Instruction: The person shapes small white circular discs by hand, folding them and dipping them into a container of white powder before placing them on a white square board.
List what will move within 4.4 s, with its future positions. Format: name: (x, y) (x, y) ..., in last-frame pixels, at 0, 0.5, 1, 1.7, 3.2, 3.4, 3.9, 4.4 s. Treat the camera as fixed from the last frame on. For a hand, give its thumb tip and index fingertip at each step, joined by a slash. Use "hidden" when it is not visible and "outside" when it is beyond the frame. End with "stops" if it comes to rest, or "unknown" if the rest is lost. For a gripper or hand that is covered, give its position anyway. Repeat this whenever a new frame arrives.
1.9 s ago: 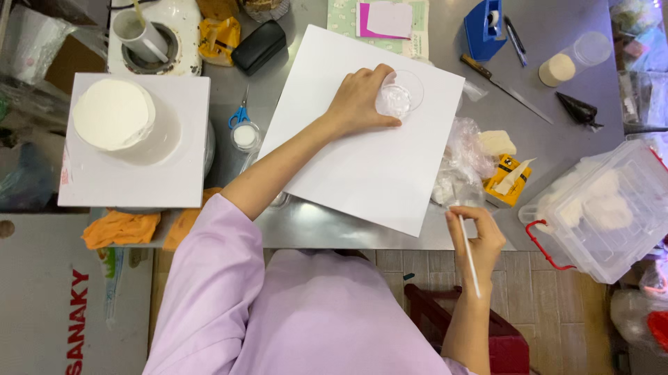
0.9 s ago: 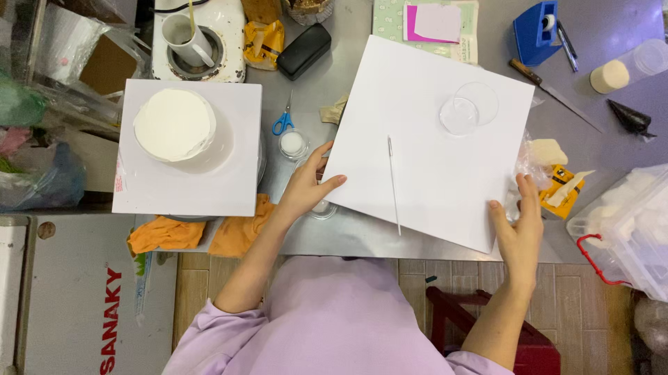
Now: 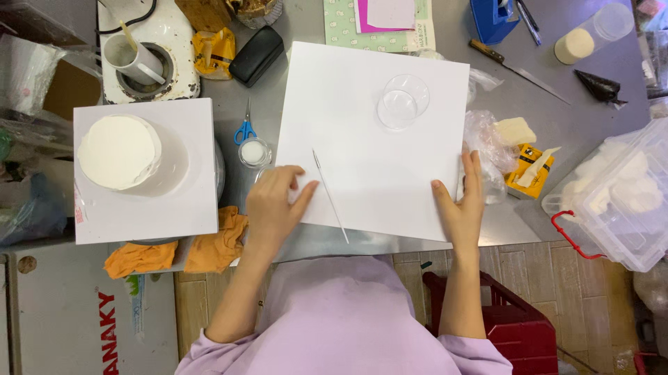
white square board: (373, 141) (377, 134) (385, 133) stops
thin white brush: (330, 195) (405, 197) (438, 156) (426, 149) stops
clear cup of white discs: (253, 152) (253, 152) (253, 152) (253, 152) (270, 162) (296, 188) (331, 169) (327, 173)
clear cup with white contents: hidden hidden hidden hidden hidden hidden (389, 204) (427, 175)
left hand: (313, 183)/(296, 170) (401, 194)/(393, 204) (441, 153)/(421, 159) (342, 233)/(333, 222) (272, 192)/(266, 147) (294, 224)/(301, 172) (333, 208)/(352, 151) (335, 195)/(346, 145)
right hand: (433, 183)/(466, 152) (443, 202)/(452, 184) (455, 218)/(465, 197) (409, 252)/(407, 235) (344, 262)/(337, 243) (319, 234)/(335, 180) (366, 229)/(400, 184) (408, 201)/(442, 147)

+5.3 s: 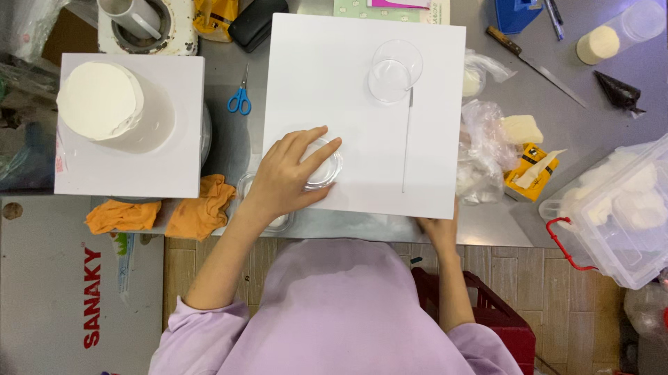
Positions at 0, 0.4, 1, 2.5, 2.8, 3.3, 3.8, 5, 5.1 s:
clear cup of white discs: (318, 162) (376, 222) (382, 239) (424, 206) (421, 202) (420, 195) (415, 192) (436, 134) (436, 134)
white disc: hidden hidden hidden hidden hidden hidden (417, 201) (396, 185) (398, 194)
left hand: (330, 183)/(340, 141) (384, 251)/(414, 201) (403, 260)/(415, 223) (418, 216)/(416, 189) (411, 215)/(414, 191) (408, 216)/(407, 199) (405, 222)/(404, 215) (380, 193)/(371, 192) (387, 203)/(378, 202)
right hand: (411, 208)/(434, 188) (413, 261)/(428, 188) (365, 251)/(370, 200) (393, 205)/(436, 179) (389, 204)/(433, 178) (383, 206)/(429, 172) (375, 202)/(428, 167) (400, 174)/(465, 117) (415, 191)/(488, 149)

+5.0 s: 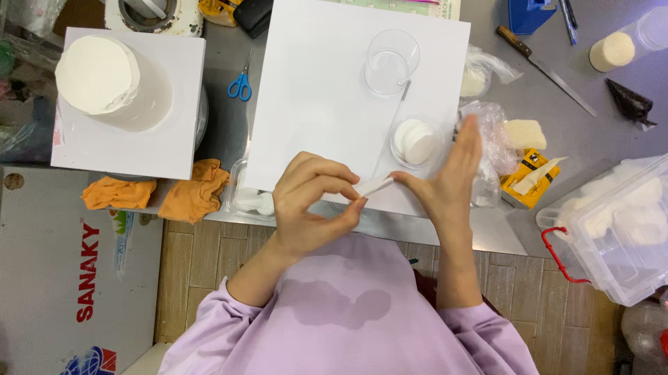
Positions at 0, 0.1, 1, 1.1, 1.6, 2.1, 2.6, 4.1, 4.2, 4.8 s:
white disc: (376, 187) (376, 196) (404, 221) (405, 222) (410, 223) (406, 223) (398, 230) stops
left hand: (360, 195)/(350, 194) (366, 205)/(355, 204) (401, 242)/(395, 212) (405, 245)/(393, 220) (404, 256)/(392, 221) (406, 248)/(396, 213) (392, 214)/(403, 189) (400, 220)/(422, 217) (399, 221)/(419, 215) (404, 240)/(424, 206)
right hand: (389, 176)/(456, 120) (402, 193)/(475, 155) (432, 225)/(399, 200) (434, 228)/(401, 197) (437, 231)/(407, 203) (434, 231)/(401, 201) (424, 237)/(388, 204) (422, 241)/(398, 210) (420, 241)/(398, 210) (425, 233)/(400, 210)

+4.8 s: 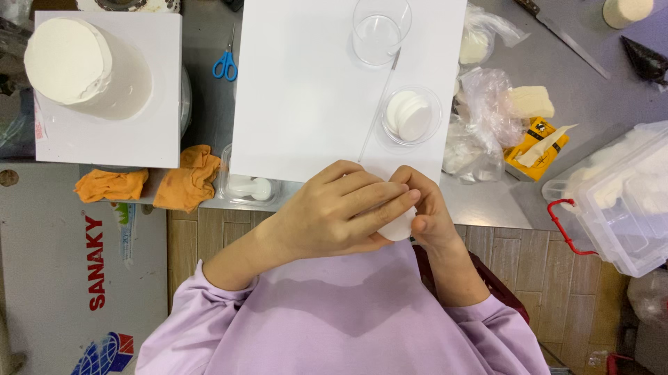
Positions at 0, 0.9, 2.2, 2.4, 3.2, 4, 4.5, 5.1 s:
white disc: (397, 220) (409, 224) (405, 224) (403, 218) (386, 180) (390, 177) (384, 190) (363, 189)
left hand: (398, 232)/(418, 197) (405, 244)/(395, 219) (399, 252)/(382, 224) (400, 229)/(385, 219) (381, 204)/(368, 182) (372, 181)/(351, 174) (368, 186)/(384, 166) (348, 188)/(351, 186)
right hand: (423, 222)/(397, 197) (437, 235)/(403, 201) (434, 237)/(398, 197) (431, 231)/(391, 201) (381, 197)/(386, 170) (386, 185)/(386, 181) (372, 187)/(377, 184) (366, 190)/(370, 179)

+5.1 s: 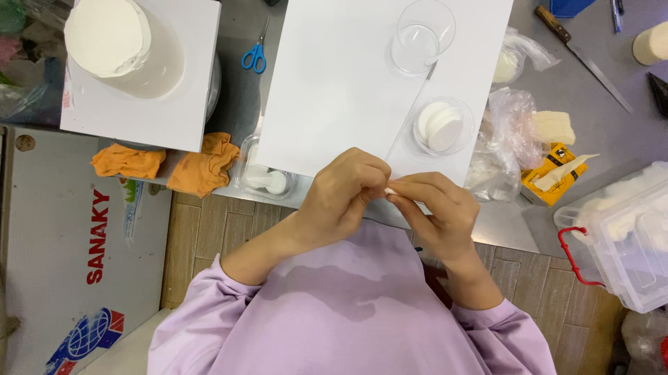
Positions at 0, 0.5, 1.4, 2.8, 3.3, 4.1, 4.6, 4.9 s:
white disc: (389, 192) (392, 190) (397, 189) (390, 191) (392, 190) (390, 181) (382, 184) (375, 189)
left hand: (374, 189)/(381, 188) (379, 182)/(378, 182) (370, 176)/(366, 183) (375, 179)/(351, 188) (377, 179)/(356, 183) (385, 183)/(391, 173) (381, 194)/(379, 179) (370, 187)/(369, 181)
right hand: (391, 193)/(397, 183) (388, 197)/(402, 182) (396, 187)/(397, 178) (394, 185)/(396, 178) (398, 185)/(400, 179) (395, 186)/(397, 182) (382, 187)/(386, 184) (376, 189)/(379, 186)

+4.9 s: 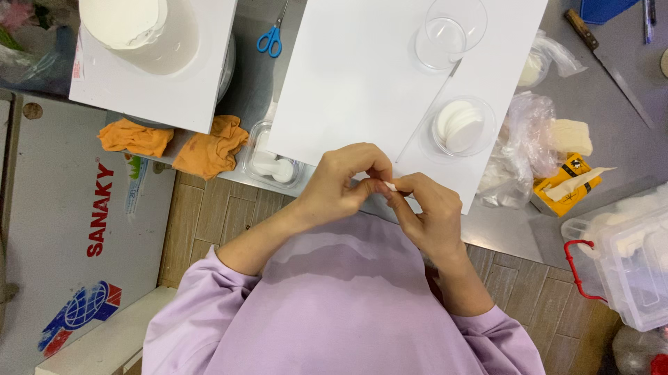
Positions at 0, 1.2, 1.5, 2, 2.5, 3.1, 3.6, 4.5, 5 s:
white disc: (389, 186) (405, 185) (404, 195) (352, 49) (352, 35) stops
white disc: hidden hidden hidden hidden hidden (457, 136) (456, 194) (413, 170) (432, 198)
white disc: hidden hidden hidden hidden hidden hidden hidden (449, 190) (449, 161)
left hand: (383, 184)/(382, 178) (396, 199)/(404, 166) (390, 214)/(403, 181) (338, 47)/(348, 36) (456, 139)/(455, 120) (450, 142)/(444, 135) (446, 205)/(430, 197) (406, 204)/(403, 173) (426, 213)/(427, 196)
right hand: (387, 186)/(391, 184) (401, 199)/(412, 175) (402, 217)/(412, 183) (426, 186)/(435, 180) (467, 154)/(487, 137) (455, 152)/(478, 131) (467, 211)/(448, 167) (423, 205)/(445, 183) (458, 201)/(443, 174)

